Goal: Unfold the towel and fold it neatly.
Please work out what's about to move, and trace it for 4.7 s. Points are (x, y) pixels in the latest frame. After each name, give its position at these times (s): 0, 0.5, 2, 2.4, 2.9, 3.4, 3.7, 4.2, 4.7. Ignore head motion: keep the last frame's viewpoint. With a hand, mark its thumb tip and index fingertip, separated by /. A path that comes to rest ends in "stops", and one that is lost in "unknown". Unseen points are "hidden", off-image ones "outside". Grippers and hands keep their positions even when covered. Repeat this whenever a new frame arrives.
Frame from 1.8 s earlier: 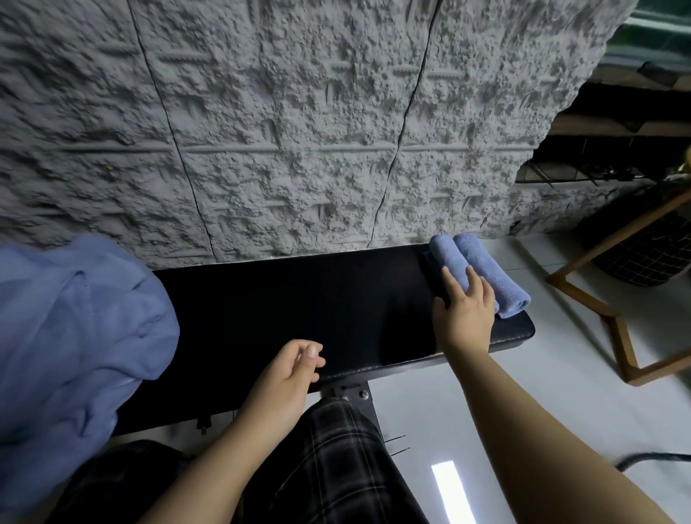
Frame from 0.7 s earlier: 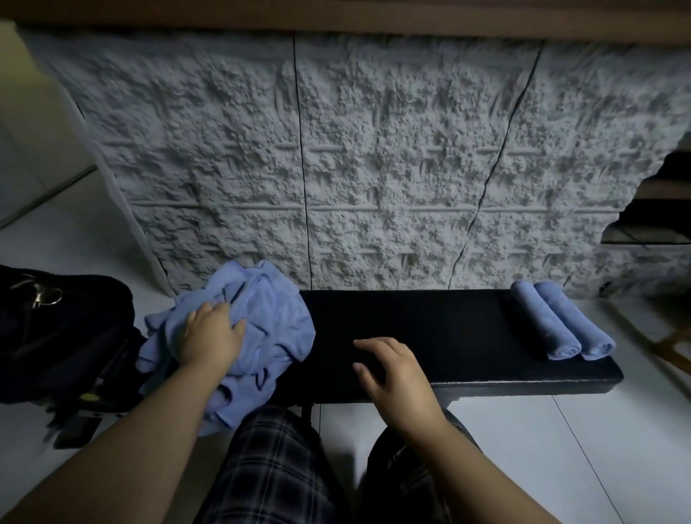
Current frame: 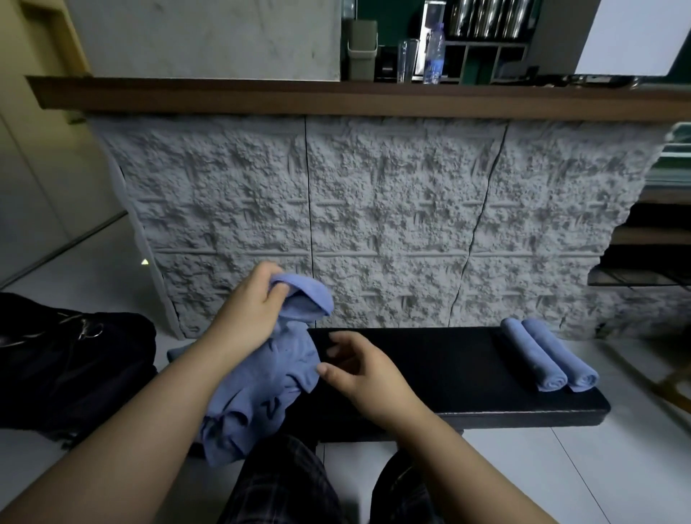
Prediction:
blue towel: (275, 351) (350, 418) (365, 393) (357, 387) (378, 401) (380, 409) (385, 408) (375, 409) (369, 408)
left hand: (286, 279)/(283, 290) (398, 286)/(413, 271) (366, 333)/(374, 299) (313, 302)/(322, 292) (357, 364)/(369, 340) (371, 356)/(364, 335) (381, 356)/(382, 343) (366, 350)/(369, 343) (336, 332)/(335, 345)
right hand: (315, 363)/(326, 332) (369, 299)/(366, 290) (368, 331)/(354, 330) (370, 362)/(388, 372) (371, 341)/(380, 359) (371, 353)/(370, 358) (385, 343)/(367, 353) (381, 344)/(370, 351) (376, 367)/(393, 378)

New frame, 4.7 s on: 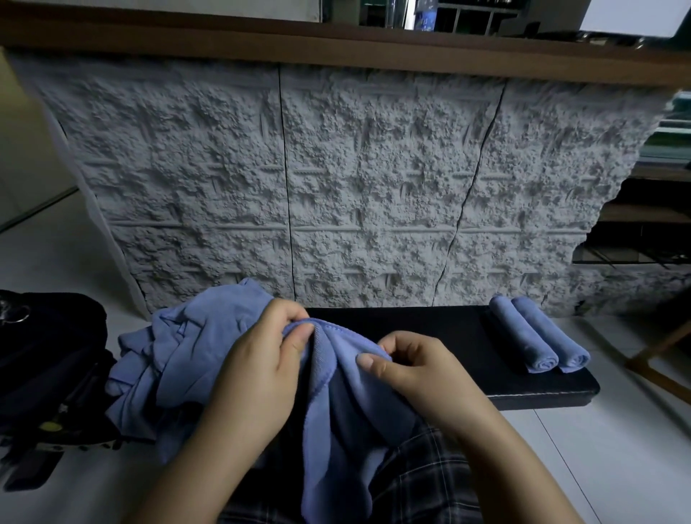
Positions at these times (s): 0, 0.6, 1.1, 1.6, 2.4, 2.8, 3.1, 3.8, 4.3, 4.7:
blue towel: (348, 411) (347, 422) (336, 421) (328, 436) (360, 362) (355, 349) (359, 333) (351, 345) (351, 348) (360, 397)
left hand: (308, 317)/(305, 334) (352, 360)/(353, 350) (346, 337)/(347, 318) (356, 349)/(352, 324) (313, 345)/(290, 329) (284, 303)/(264, 287) (258, 275)/(254, 262) (258, 277)/(233, 286) (291, 251)/(295, 259) (354, 312)/(364, 299)
right hand: (357, 359)/(378, 371) (356, 344)/(365, 352) (345, 343)/(330, 357) (353, 351)/(321, 356) (458, 266)/(440, 267) (468, 272)/(454, 275) (484, 252)/(468, 251) (486, 265)/(473, 275) (452, 260)/(461, 283) (367, 289)/(367, 312)

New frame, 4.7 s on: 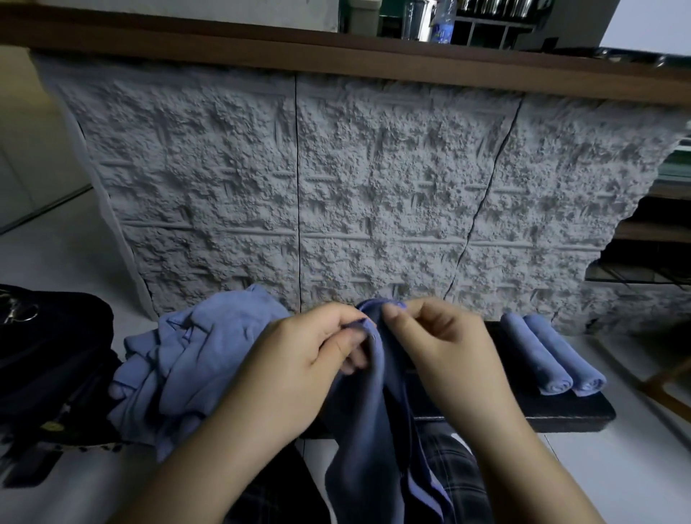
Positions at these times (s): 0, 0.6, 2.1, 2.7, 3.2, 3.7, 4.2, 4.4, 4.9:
blue towel: (373, 421) (329, 428) (351, 388) (351, 384) (350, 357) (346, 365) stops
left hand: (370, 332)/(380, 317) (346, 338)/(335, 336) (312, 331)/(287, 327) (313, 325)/(303, 327) (314, 293)/(319, 284) (332, 398)/(329, 358) (296, 433)/(321, 401) (288, 437)/(308, 416) (301, 464)/(307, 429)
right hand: (382, 306)/(382, 330) (343, 338)/(328, 337) (422, 303)/(421, 314) (411, 316)/(415, 335) (392, 297)/(390, 289) (382, 372)/(385, 356) (381, 400)/(385, 386) (392, 401)/(391, 396) (382, 367)/(386, 369)

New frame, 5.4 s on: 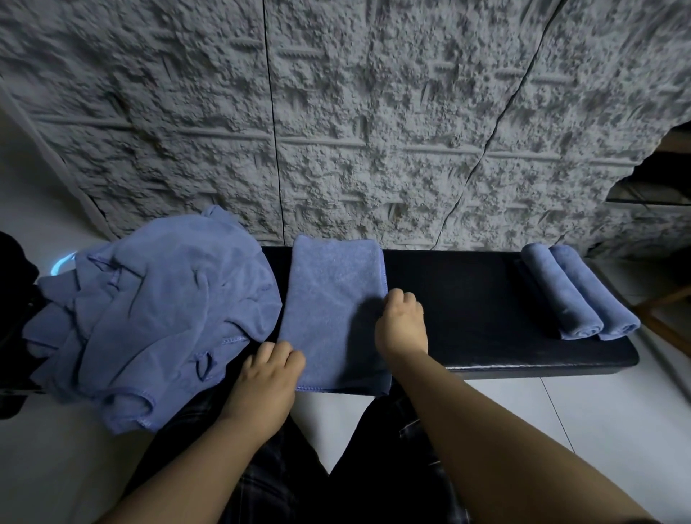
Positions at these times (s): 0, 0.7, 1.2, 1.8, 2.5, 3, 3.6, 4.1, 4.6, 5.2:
left hand: (269, 402)/(288, 382) (293, 379)/(295, 369) (286, 360)/(287, 361) (291, 386)/(302, 371) (287, 357)/(297, 347) (276, 350)/(279, 357) (278, 350)/(280, 352) (277, 350)/(281, 354) (284, 362)/(284, 363) (298, 384)/(304, 359)
right hand: (396, 319)/(391, 309) (375, 363)/(365, 362) (387, 356)/(383, 359) (395, 375)/(383, 366) (384, 356)/(382, 355) (411, 363)/(399, 353) (362, 377)/(370, 371) (365, 380)/(367, 378) (377, 352)/(381, 364) (377, 375)/(371, 359)

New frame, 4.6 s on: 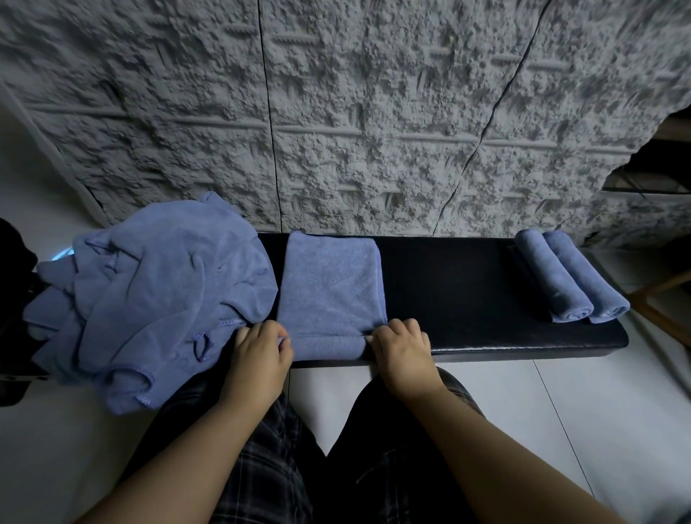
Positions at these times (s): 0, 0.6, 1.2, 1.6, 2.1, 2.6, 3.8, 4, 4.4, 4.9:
blue towel: (331, 299) (332, 298) (332, 299) (331, 306) (330, 304) (331, 300) (332, 313) (333, 315) (331, 312) (331, 309)
left hand: (281, 345)/(280, 345) (294, 366)/(300, 341) (288, 339)/(294, 327) (291, 334)/(292, 340) (295, 358)/(317, 345) (300, 364)/(326, 326) (289, 348)/(295, 328) (289, 342)/(291, 324) (287, 331)/(288, 319) (284, 341)/(298, 329)
right hand: (371, 334)/(375, 346) (371, 357)/(365, 341) (381, 337)/(375, 328) (385, 328)/(382, 334) (371, 347)/(352, 322) (369, 350)/(345, 325) (379, 347)/(367, 331) (375, 344)/(367, 331) (377, 332)/(383, 329) (382, 331)/(373, 328)

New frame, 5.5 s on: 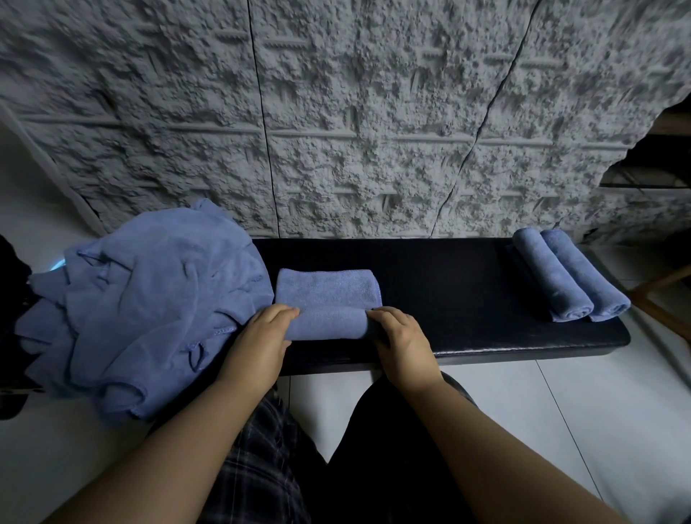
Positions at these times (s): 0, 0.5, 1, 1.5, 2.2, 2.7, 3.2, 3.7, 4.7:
blue towel: (329, 309) (331, 327) (331, 330) (334, 325) (337, 315) (338, 325) (337, 324) (339, 324) (424, 295)
left hand: (284, 345)/(294, 311) (289, 341)/(295, 320) (285, 332)/(283, 323) (307, 352)/(309, 325) (316, 325)/(320, 289) (340, 336)/(331, 297) (340, 340)/(330, 289) (334, 321)/(347, 302) (384, 327)/(394, 307)
right hand: (377, 334)/(367, 309) (381, 339)/(375, 328) (383, 322)/(380, 327) (385, 309)/(383, 301) (372, 318)/(361, 294) (362, 330)/(354, 284) (343, 342)/(348, 294) (350, 334)/(350, 285) (412, 322)/(413, 304)

